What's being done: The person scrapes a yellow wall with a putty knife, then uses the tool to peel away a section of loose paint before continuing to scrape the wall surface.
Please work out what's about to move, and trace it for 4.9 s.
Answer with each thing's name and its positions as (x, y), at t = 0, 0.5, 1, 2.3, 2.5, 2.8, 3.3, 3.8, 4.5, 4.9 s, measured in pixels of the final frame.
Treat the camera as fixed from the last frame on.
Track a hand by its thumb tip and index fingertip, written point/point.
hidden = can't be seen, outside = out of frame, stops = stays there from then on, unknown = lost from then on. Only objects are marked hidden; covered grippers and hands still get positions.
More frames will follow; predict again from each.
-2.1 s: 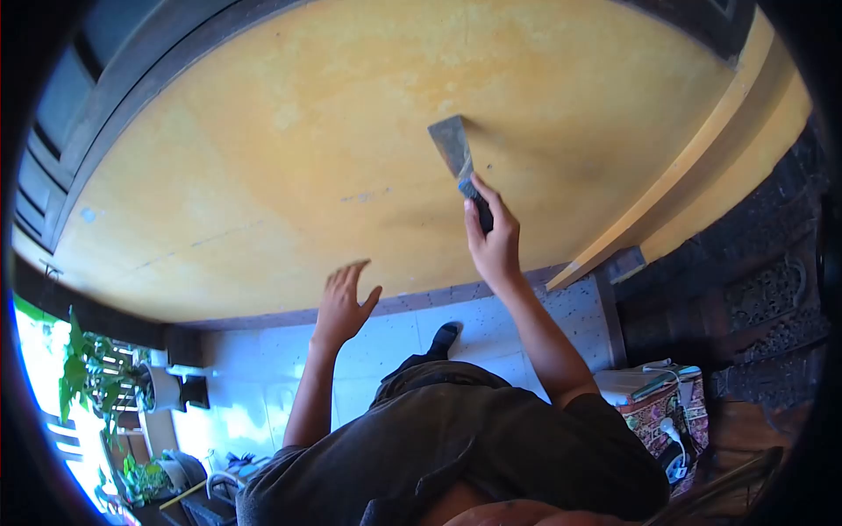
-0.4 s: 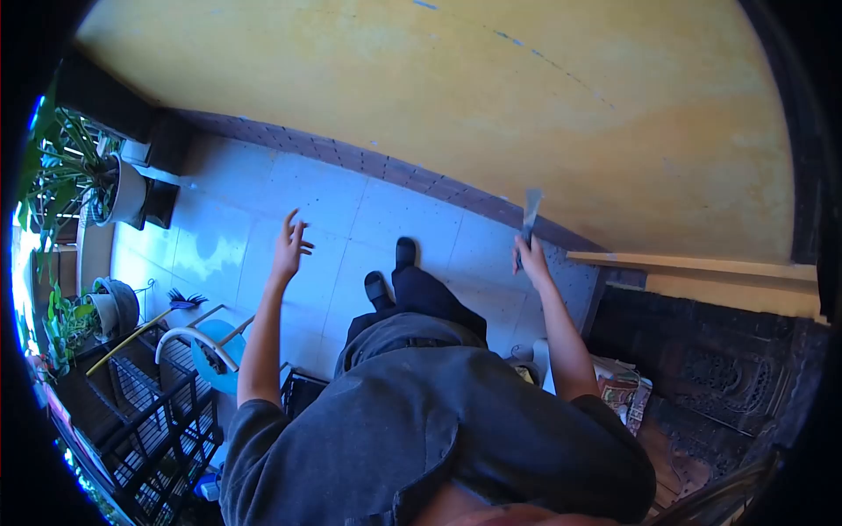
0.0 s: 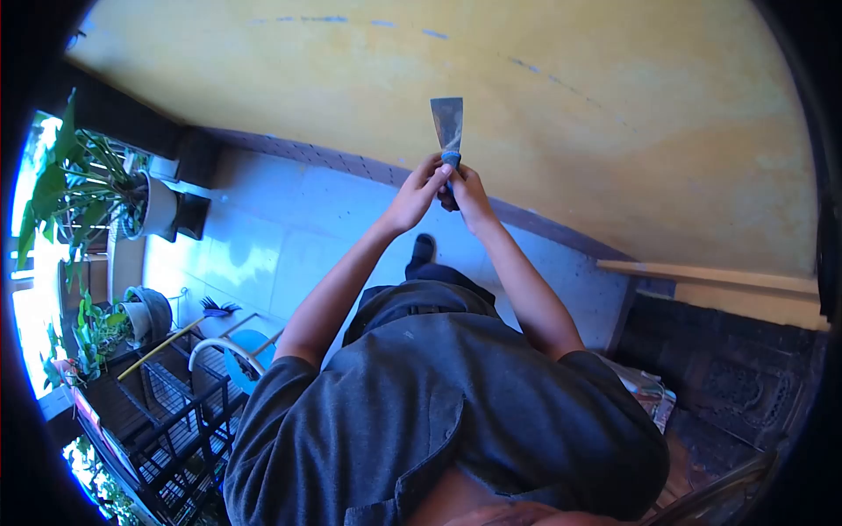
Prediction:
putty knife with blue handle: (450, 150) (431, 105) (427, 100) (408, 80) (397, 89) (369, 85) (362, 86) (374, 77) (427, 89) (490, 122)
left hand: (450, 170)/(451, 160) (434, 113)/(435, 111) (426, 103)/(431, 121) (404, 84)/(405, 105) (394, 90)/(395, 109) (366, 87)/(370, 104) (361, 88)/(364, 107) (371, 80)/(375, 96) (426, 97)/(427, 113) (495, 128)/(496, 144)
right hand: (441, 166)/(439, 178) (413, 112)/(411, 131) (406, 102)/(407, 117) (386, 87)/(384, 105) (377, 90)/(374, 108) (350, 89)/(349, 109) (344, 87)/(343, 106) (352, 78)/(353, 101) (404, 90)/(405, 110) (470, 129)/(464, 135)

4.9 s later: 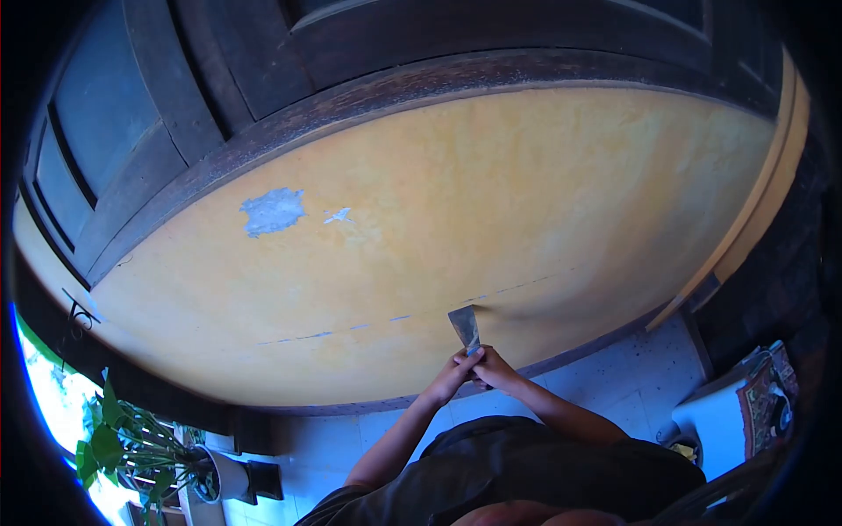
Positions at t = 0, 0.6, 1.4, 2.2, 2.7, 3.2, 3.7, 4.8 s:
putty knife with blue handle: (472, 345) (480, 350) (479, 341) (480, 341) (478, 341) (479, 342) (479, 337) (513, 325)
left hand: (477, 350)/(487, 355) (487, 349)/(496, 361) (488, 339)/(491, 352) (489, 336)/(493, 350) (487, 337)/(491, 353) (489, 338)/(491, 351) (492, 339)/(498, 351) (423, 456)/(418, 465)
right hand: (461, 360)/(460, 365) (481, 378)/(489, 381) (474, 372)/(473, 365) (473, 370)/(473, 363) (473, 372)/(471, 364) (473, 371)/(472, 363) (476, 367)/(474, 353) (515, 340)/(516, 343)

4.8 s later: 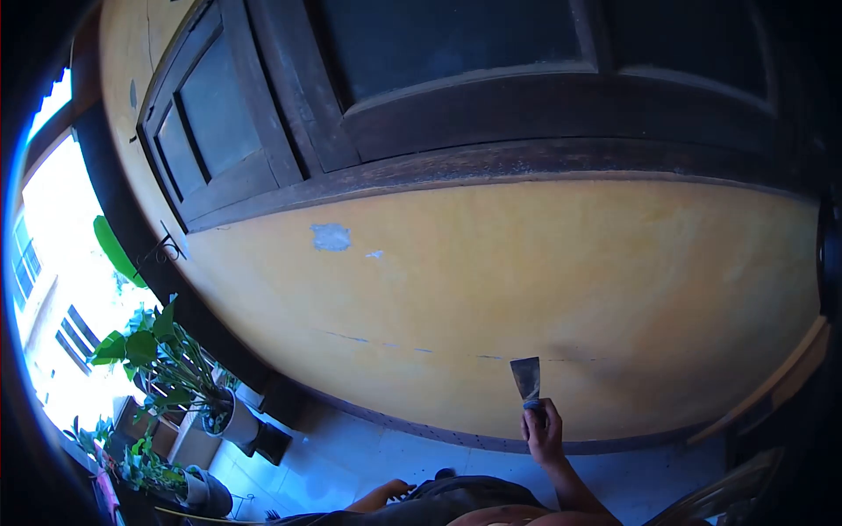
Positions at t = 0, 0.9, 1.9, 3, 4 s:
putty knife with blue handle: (531, 397) (382, 287) (394, 314) (373, 290) (331, 291)
left hand: (417, 481)/(410, 488) (261, 293)/(249, 275) (238, 240)/(226, 223) (239, 249)/(225, 225) (238, 248)/(225, 225)
right hand: (527, 410)/(528, 414) (387, 321)/(375, 300) (392, 336)/(396, 321) (370, 319)/(373, 301) (334, 314)/(327, 296)

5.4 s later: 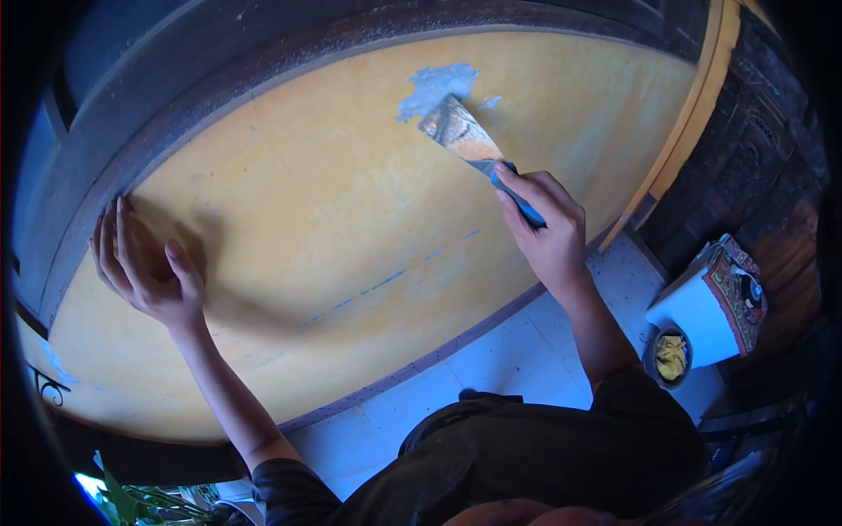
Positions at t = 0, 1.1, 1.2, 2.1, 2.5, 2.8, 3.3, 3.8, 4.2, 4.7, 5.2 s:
putty knife with blue handle: (488, 162) (524, 167) (518, 159) (514, 157) (518, 163) (517, 163) (512, 162) (512, 162) (513, 166) (511, 163) (503, 155)
right hand: (504, 193)/(501, 164) (531, 190)/(532, 165) (529, 186)/(530, 160) (526, 187)/(528, 161) (526, 190)/(528, 164) (526, 192)/(528, 165) (520, 190)/(523, 164) (520, 191)/(523, 164) (520, 191)/(523, 166) (521, 190)/(521, 163) (516, 188)/(514, 158)

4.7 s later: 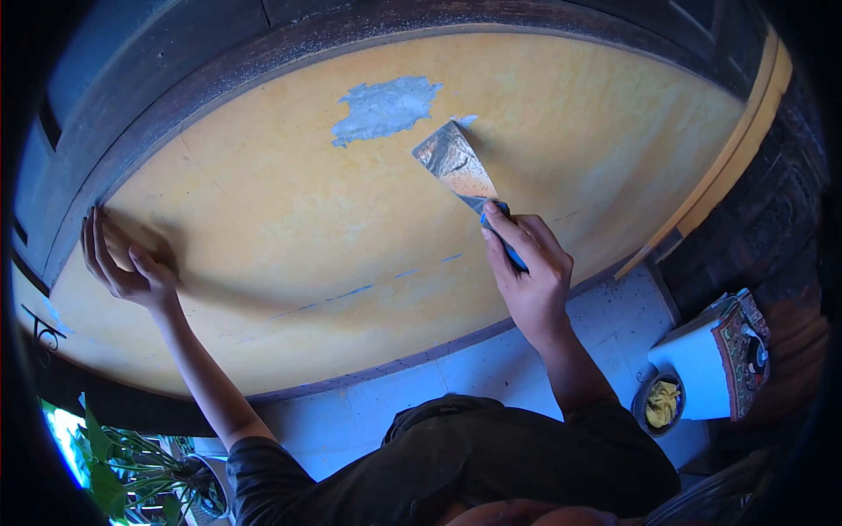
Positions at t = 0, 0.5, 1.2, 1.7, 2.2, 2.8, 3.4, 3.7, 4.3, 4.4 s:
putty knife with blue handle: (482, 199) (467, 191) (423, 201) (409, 202) (436, 183) (445, 149) (447, 169) (448, 175) (395, 159) (402, 163)
right hand: (491, 232)/(491, 202) (480, 231)/(476, 198) (446, 235)/(426, 205) (438, 235)/(414, 208) (452, 216)/(442, 188) (468, 187)/(453, 157) (475, 201)/(453, 173) (479, 213)/(453, 179) (434, 200)/(407, 169) (434, 201)/(407, 168)

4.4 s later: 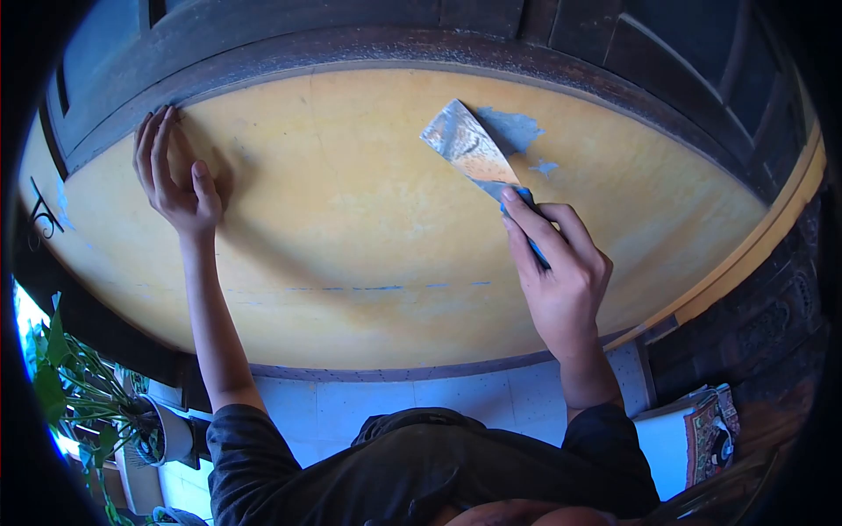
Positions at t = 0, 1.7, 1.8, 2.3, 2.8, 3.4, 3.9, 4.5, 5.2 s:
putty knife with blue handle: (503, 184) (579, 197) (580, 188) (576, 176) (577, 198) (581, 183) (577, 195) (660, 136) (656, 144)
right hand: (514, 224)/(510, 189) (571, 233)/(589, 209) (573, 226)/(590, 200) (569, 214)/(586, 188) (572, 229)/(588, 205) (575, 223)/(591, 196) (573, 228)/(590, 203) (678, 166)/(678, 141) (673, 180)/(678, 163)

